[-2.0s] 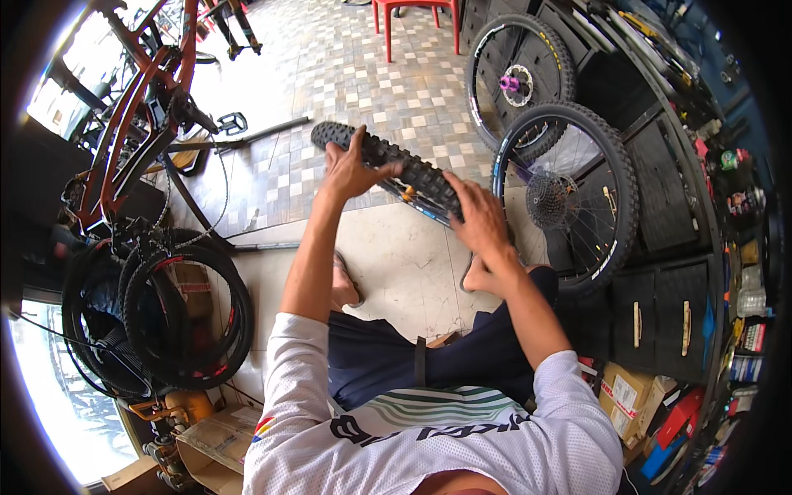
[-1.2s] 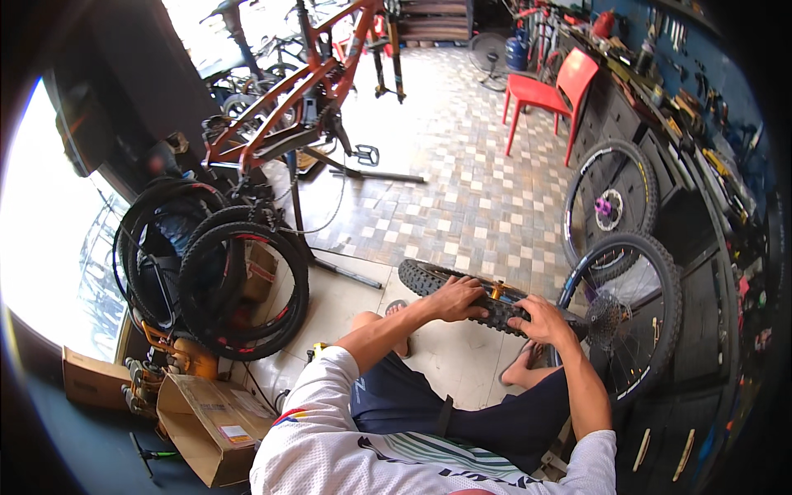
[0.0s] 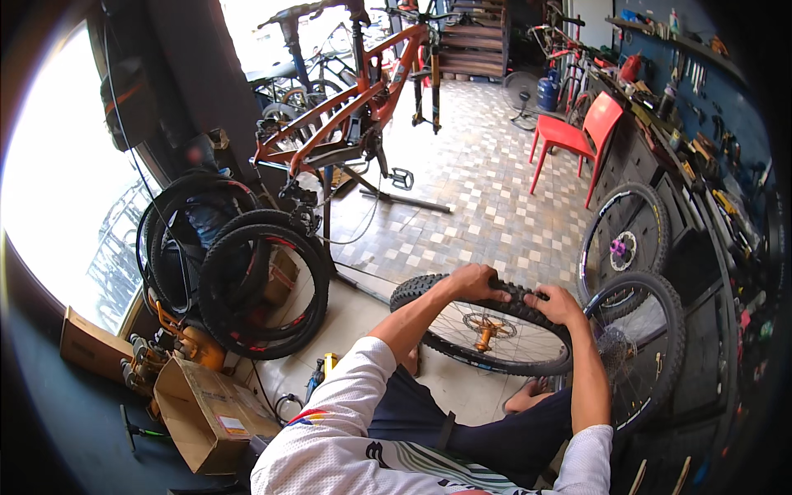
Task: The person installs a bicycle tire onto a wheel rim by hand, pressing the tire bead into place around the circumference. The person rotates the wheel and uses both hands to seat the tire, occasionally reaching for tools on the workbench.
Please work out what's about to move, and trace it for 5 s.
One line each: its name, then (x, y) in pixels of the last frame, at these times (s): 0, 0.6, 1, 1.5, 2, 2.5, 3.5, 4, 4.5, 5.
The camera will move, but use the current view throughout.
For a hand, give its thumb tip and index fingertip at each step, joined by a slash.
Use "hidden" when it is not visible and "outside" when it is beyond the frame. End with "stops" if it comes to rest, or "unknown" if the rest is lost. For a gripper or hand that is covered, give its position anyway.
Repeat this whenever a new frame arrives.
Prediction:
bicycle wheel with gold hub and knobby black tire: (485, 327) (490, 317) (494, 304) (499, 300) (497, 299) (498, 312) (513, 319) (514, 317) (517, 321) (523, 333)
left hand: (507, 299)/(490, 285) (495, 296)/(485, 273) (503, 278)/(486, 263) (508, 274)/(488, 264) (506, 276)/(486, 268) (509, 295)/(493, 281) (499, 304)/(487, 285) (509, 299)/(494, 289) (505, 310)/(497, 289) (492, 329)/(497, 293)
right hand: (524, 298)/(535, 295) (520, 300)/(529, 271) (517, 280)/(530, 266) (517, 275)/(532, 267) (515, 276)/(532, 271) (522, 295)/(535, 285) (513, 311)/(518, 279) (520, 300)/(527, 286) (525, 308)/(530, 295) (540, 330)/(544, 315)

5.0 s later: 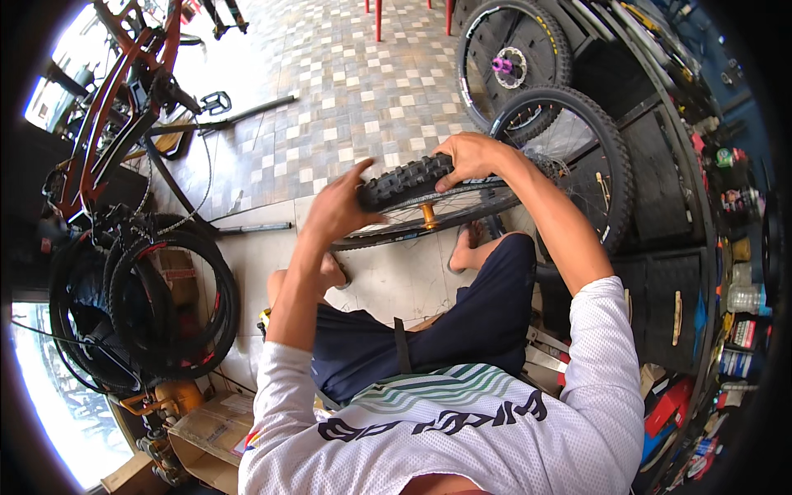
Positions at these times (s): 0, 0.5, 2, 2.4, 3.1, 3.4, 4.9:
bicycle wheel with gold hub and knobby black tire: (424, 204) (365, 193) (384, 190) (398, 187) (410, 183) (376, 192) (409, 200)
left hand: (385, 218)/(369, 173) (342, 182)/(329, 137) (346, 195)/(327, 143) (364, 186)/(340, 171) (324, 233)/(306, 196) (351, 176)/(338, 136) (360, 197)/(337, 182)
right hand: (443, 193)/(441, 172) (458, 160)/(454, 122) (436, 165)/(433, 128) (380, 185)/(374, 148) (418, 163)/(409, 127) (434, 160)/(424, 96) (373, 194)/(369, 163)

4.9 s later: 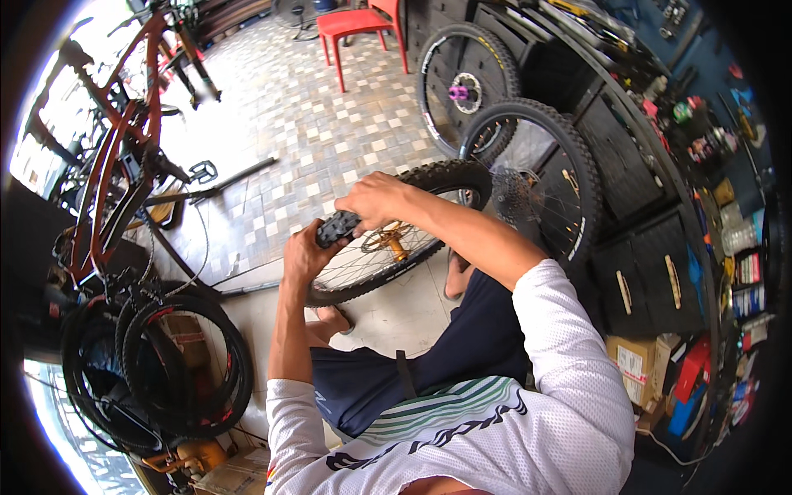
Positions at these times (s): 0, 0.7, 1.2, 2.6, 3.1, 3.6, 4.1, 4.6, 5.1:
bicycle wheel with gold hub and knobby black tire: (392, 236) (402, 229) (364, 242) (374, 240) (373, 234) (372, 236) (369, 241) (393, 230) (388, 226)
left hand: (348, 241)/(326, 230) (323, 276)/(306, 253) (354, 229)/(332, 194) (339, 266)/(316, 207) (351, 226)/(347, 183) (340, 231)/(311, 223) (340, 233)/(321, 224) (340, 218)/(318, 198) (361, 202)/(326, 160)
right hand: (359, 236)/(351, 209) (411, 204)/(394, 173) (388, 231)/(372, 180) (415, 216)/(404, 183) (397, 220)/(372, 152) (380, 216)/(380, 181) (385, 212)/(384, 186) (416, 180)/(410, 128) (618, 145)/(633, 127)

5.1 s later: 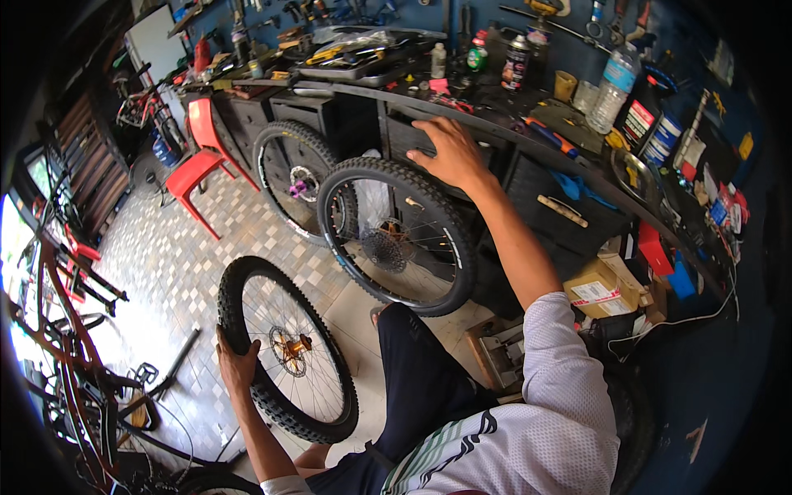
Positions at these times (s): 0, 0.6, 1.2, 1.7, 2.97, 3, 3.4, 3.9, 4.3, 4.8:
bicycle wheel with gold hub and knobby black tire: (291, 349) (295, 343) (288, 353) (289, 362) (284, 363) (284, 363) (293, 355) (278, 359) stops
small dark tire lever: hidden hidden hidden (305, 249) (282, 344) (282, 344) (254, 293) (282, 363) (281, 356) (281, 347)
left hand: (258, 344)/(215, 326) (273, 334)/(236, 312) (263, 357)/(233, 358) (270, 360)/(260, 364) (263, 342)/(269, 348) (262, 342)/(268, 347) (291, 348)/(293, 350) (249, 344)/(255, 346) stops
right hand: (412, 153)/(417, 123) (486, 94)/(476, 86) (485, 32)/(490, 31) (294, 263)/(277, 240) (293, 340)/(294, 336) (291, 338)/(291, 333) (257, 286)/(261, 285) (291, 364)/(293, 353) (287, 343)/(290, 337) (283, 351)/(279, 340)

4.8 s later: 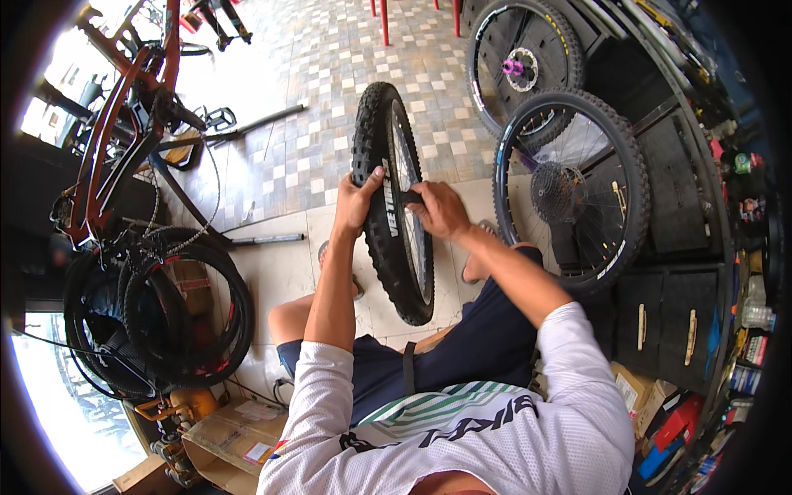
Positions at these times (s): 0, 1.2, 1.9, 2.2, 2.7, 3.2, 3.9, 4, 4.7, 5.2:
bicycle wheel with gold hub and knobby black tire: (396, 203) (395, 177) (378, 180) (384, 167) (403, 155) (404, 211) (402, 198) (401, 197) (402, 179) (401, 192)
small dark tire lever: (410, 197) hidden (410, 128) (410, 182) (408, 274) (427, 172) hidden hidden hidden hidden
left hand: (382, 168)/(380, 174) (416, 200)/(394, 176) (386, 222)/(359, 202) (345, 222)/(330, 208) (388, 135)/(371, 133) (390, 207)/(366, 182) (388, 140)/(366, 137) (389, 129)/(360, 132) (423, 155)/(400, 145) (425, 171)/(408, 152)
right hand: (408, 203)/(413, 189) (439, 160)/(437, 151) (402, 123)/(409, 126) (422, 187)/(430, 192) (411, 282)/(413, 277) (427, 144)/(420, 156) (728, 228)/(737, 223) (727, 206)/(740, 201) (423, 154)/(447, 133) (403, 158)/(440, 121)

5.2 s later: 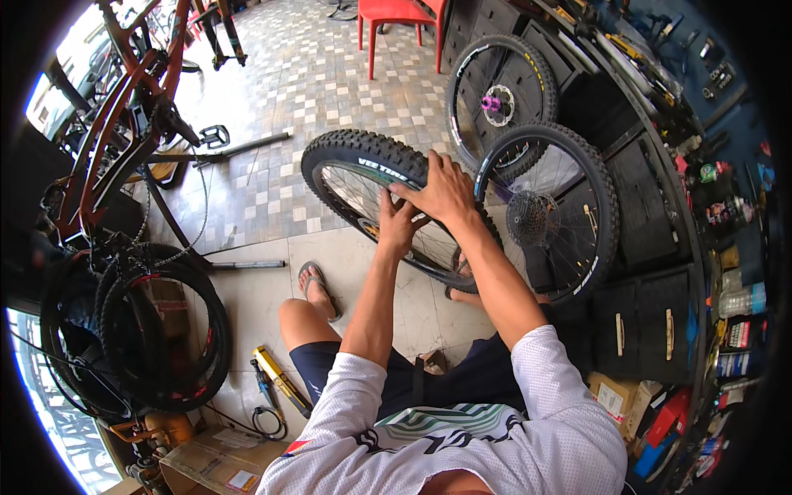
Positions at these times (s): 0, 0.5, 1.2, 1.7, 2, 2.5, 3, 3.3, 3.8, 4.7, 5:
bicycle wheel with gold hub and knobby black tire: (394, 217) (400, 228) (398, 226) (388, 233) (386, 230) (391, 228) (388, 228) (385, 217) (432, 145) (479, 84) (480, 87)
left hand: (417, 197)/(400, 180) (431, 205)/(417, 185) (422, 207)/(409, 186) (413, 214)/(398, 192) (398, 211)/(385, 191) (399, 200)/(391, 184) (386, 190)/(381, 180) (372, 170)/(364, 171) (422, 76)/(426, 88) (419, 153)/(418, 161) (371, 279)/(367, 283)
right hand: (398, 184)/(432, 151) (428, 172)/(452, 169) (399, 166)/(425, 142) (387, 165)/(416, 155) (393, 182)/(424, 152) (414, 189)/(443, 181) (401, 233)/(447, 173) (416, 235)/(456, 186) (462, 142)/(481, 129) (495, 97)/(521, 96) (518, 130)/(544, 119)

